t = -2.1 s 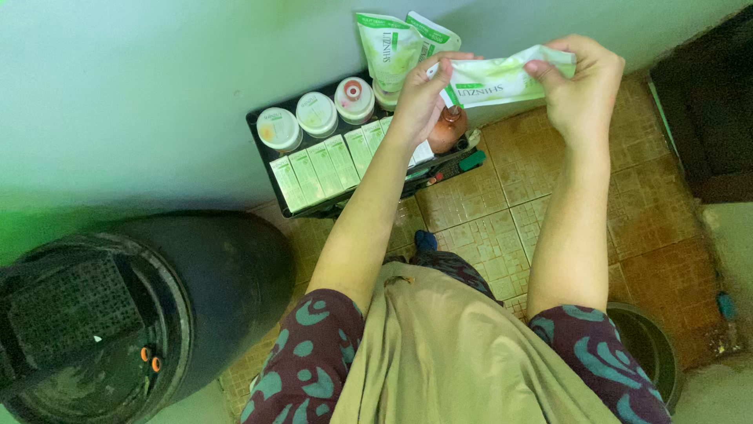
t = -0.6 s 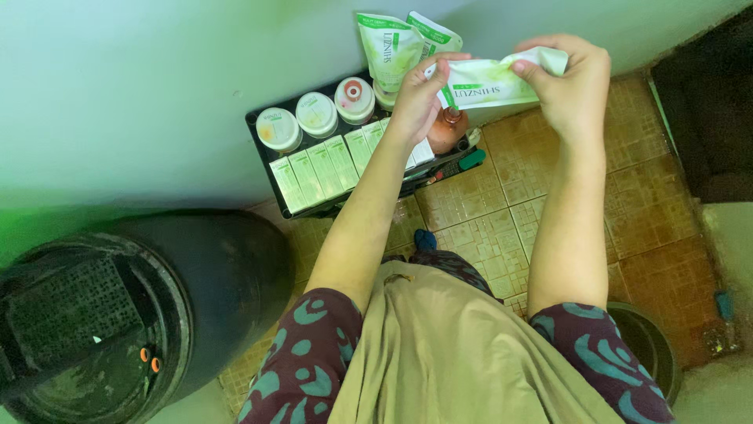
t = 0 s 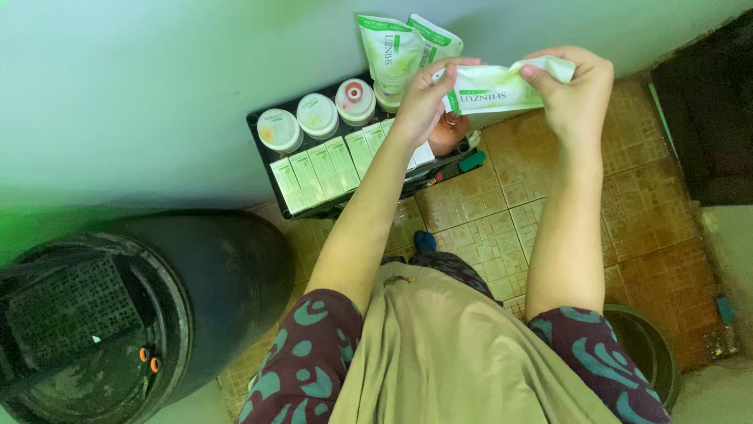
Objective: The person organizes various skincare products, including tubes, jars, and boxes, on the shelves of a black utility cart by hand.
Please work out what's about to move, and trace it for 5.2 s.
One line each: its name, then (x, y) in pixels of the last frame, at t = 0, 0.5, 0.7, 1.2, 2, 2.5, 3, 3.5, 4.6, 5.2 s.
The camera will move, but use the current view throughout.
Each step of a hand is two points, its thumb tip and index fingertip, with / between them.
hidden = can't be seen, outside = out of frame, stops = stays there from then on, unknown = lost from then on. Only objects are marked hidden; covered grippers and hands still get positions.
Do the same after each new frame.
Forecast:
white and green Shinzui refill pouch: (500, 87) (506, 96) (505, 100) (517, 111) (507, 78) (474, 68) (441, 82) (441, 94) stops
orange bottle cap: (353, 93) (353, 93) (353, 93) (353, 93) (353, 93) (353, 93) (353, 93) (353, 93) hidden (422, 105)
left hand: (453, 66)/(477, 65) (481, 75)/(499, 75) (486, 81)/(505, 80) (501, 103)/(525, 86) (402, 87)/(402, 68) (376, 73)/(369, 67) (381, 71)/(377, 65) (393, 85)/(399, 80) (391, 88)/(358, 62) (416, 96)/(417, 89)
right hand: (522, 68)/(528, 61) (539, 92)/(540, 74) (530, 99)/(529, 81) (513, 110)/(520, 91) (532, 69)/(533, 67) (500, 64)/(496, 66) (463, 80)/(459, 80) (461, 98)/(458, 93) (480, 93)/(480, 75) (464, 105)/(471, 78)

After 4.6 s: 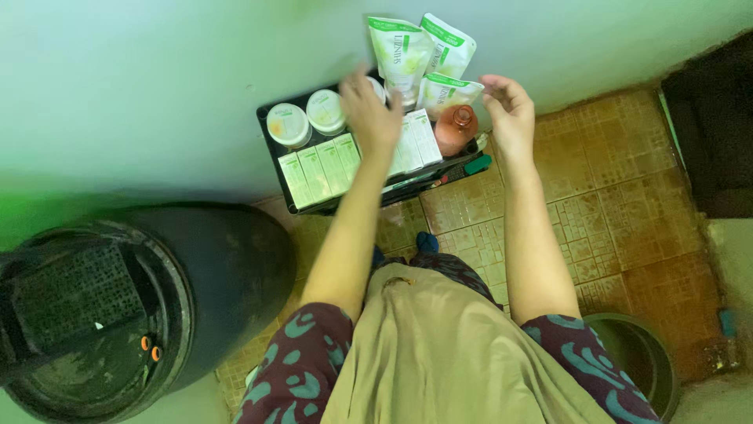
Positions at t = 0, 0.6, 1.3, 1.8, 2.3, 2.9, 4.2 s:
orange bottle cap: hidden (428, 107) (460, 116) stops
left hand: (397, 90)/(365, 63) (423, 99)/(424, 92) (449, 135)/(444, 113) (448, 133)/(444, 111) (447, 133)/(442, 113) (434, 127)/(409, 78) (530, 175)/(515, 128)
right hand: (486, 97)/(486, 80) (470, 108)/(477, 82) (464, 127)/(453, 103) (463, 129)/(467, 94) (456, 127)/(473, 101) (462, 120)/(497, 75) (545, 166)/(569, 128)

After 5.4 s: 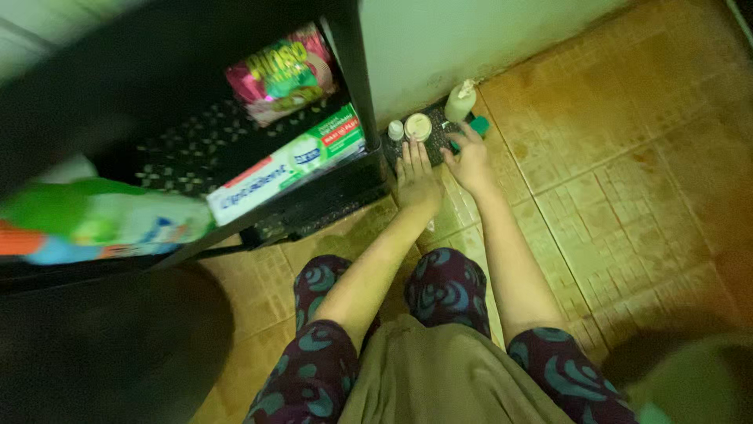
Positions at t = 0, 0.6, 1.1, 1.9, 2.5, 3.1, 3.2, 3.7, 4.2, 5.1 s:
green bottle with white label and cap: (395, 131) (395, 131) (385, 131) (422, 129) (487, 126) hidden hidden hidden hidden hidden
left hand: (435, 177)/(417, 145) (428, 153)/(404, 129) (402, 131)/(388, 110) (447, 134)/(437, 115) (517, 186)/(478, 110) (389, 410)/(192, 203) unknown
right hand: (444, 151)/(449, 134) (426, 152)/(432, 130) (429, 162)/(431, 143) (441, 141)/(443, 129) (469, 132)/(475, 111) (402, 284)/(468, 134) unknown

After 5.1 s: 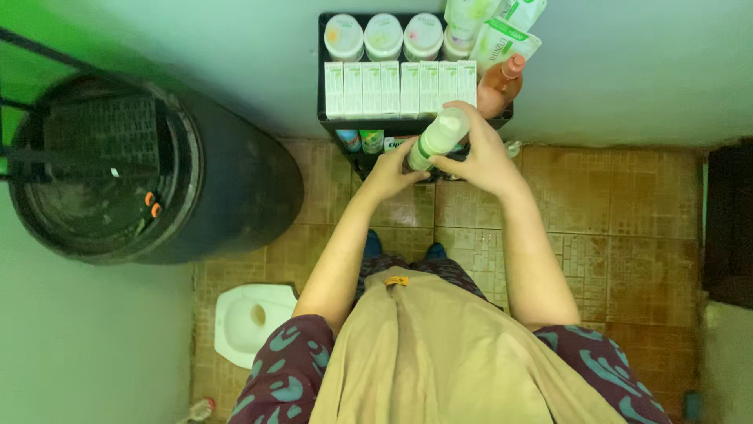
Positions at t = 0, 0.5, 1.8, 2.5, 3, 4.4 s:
green bottle with white label and cap: (437, 139) (407, 130) (390, 149) (380, 143) stops
left hand: (429, 176)/(422, 133) (411, 180)/(403, 141) (393, 197)/(373, 147) (385, 213)/(371, 174) (383, 209)/(368, 172) (381, 189)/(367, 150)
right hand: (434, 160)/(448, 105) (419, 147)/(443, 119) (403, 162)/(420, 140) (388, 149)/(402, 140) (385, 149)/(398, 142) (383, 153)/(397, 136)

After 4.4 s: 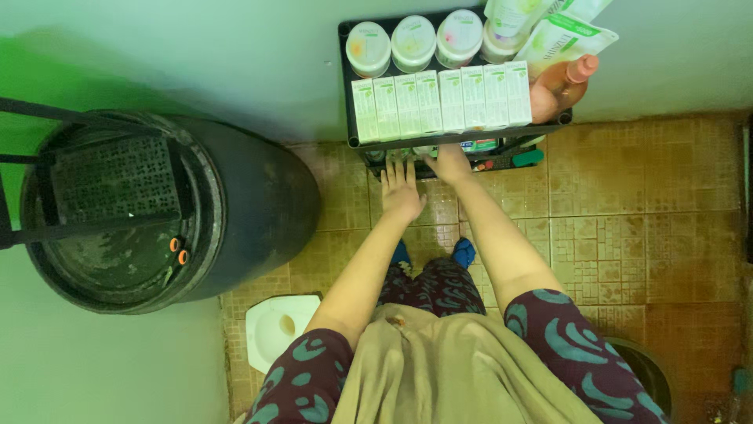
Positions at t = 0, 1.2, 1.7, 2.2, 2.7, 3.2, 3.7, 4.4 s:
left hand: (426, 197)/(407, 157) (422, 198)/(403, 159) (419, 199)/(402, 160) (421, 199)/(402, 161) (435, 202)/(420, 161) (437, 205)/(424, 170) (440, 204)/(429, 171) (447, 213)/(439, 178)
right hand: (422, 157)/(434, 137) (422, 153)/(432, 138) (423, 150)/(430, 136) (431, 166)/(450, 140) (439, 202)/(460, 172) (441, 206)/(463, 176) (444, 206)/(463, 178) (452, 212)/(470, 185)

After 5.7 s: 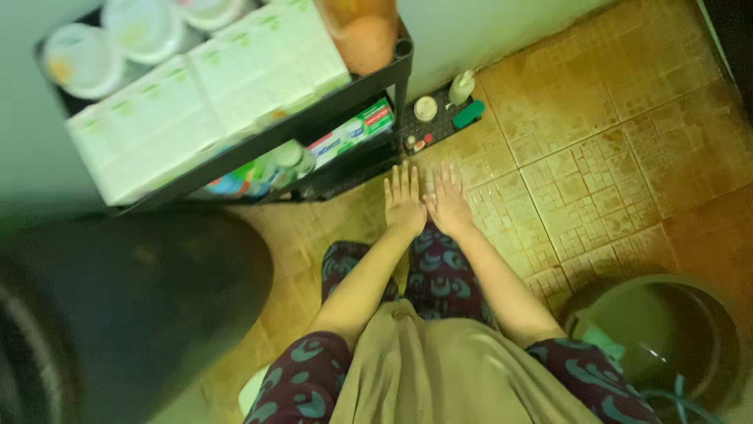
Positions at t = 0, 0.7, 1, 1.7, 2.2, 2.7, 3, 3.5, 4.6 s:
small bottle with pale cap: (411, 143) (411, 143) (411, 143) (411, 143) (421, 159) (419, 156) (425, 161) (438, 221) (378, 209)
left hand: (422, 200)/(411, 169) (433, 184)/(429, 165) (432, 179)/(425, 161) (431, 183)/(419, 163) (426, 189)/(416, 171) (420, 185)/(413, 166) (426, 191)/(417, 171) (436, 200)/(417, 169) (392, 158)/(384, 142)
right hand: (425, 198)/(437, 168) (437, 183)/(445, 163) (436, 182)/(442, 160) (433, 180)/(435, 157) (416, 158)/(416, 144) (415, 154)/(411, 145) (427, 156)/(423, 143) (445, 173)/(442, 159) (401, 174)/(393, 159)

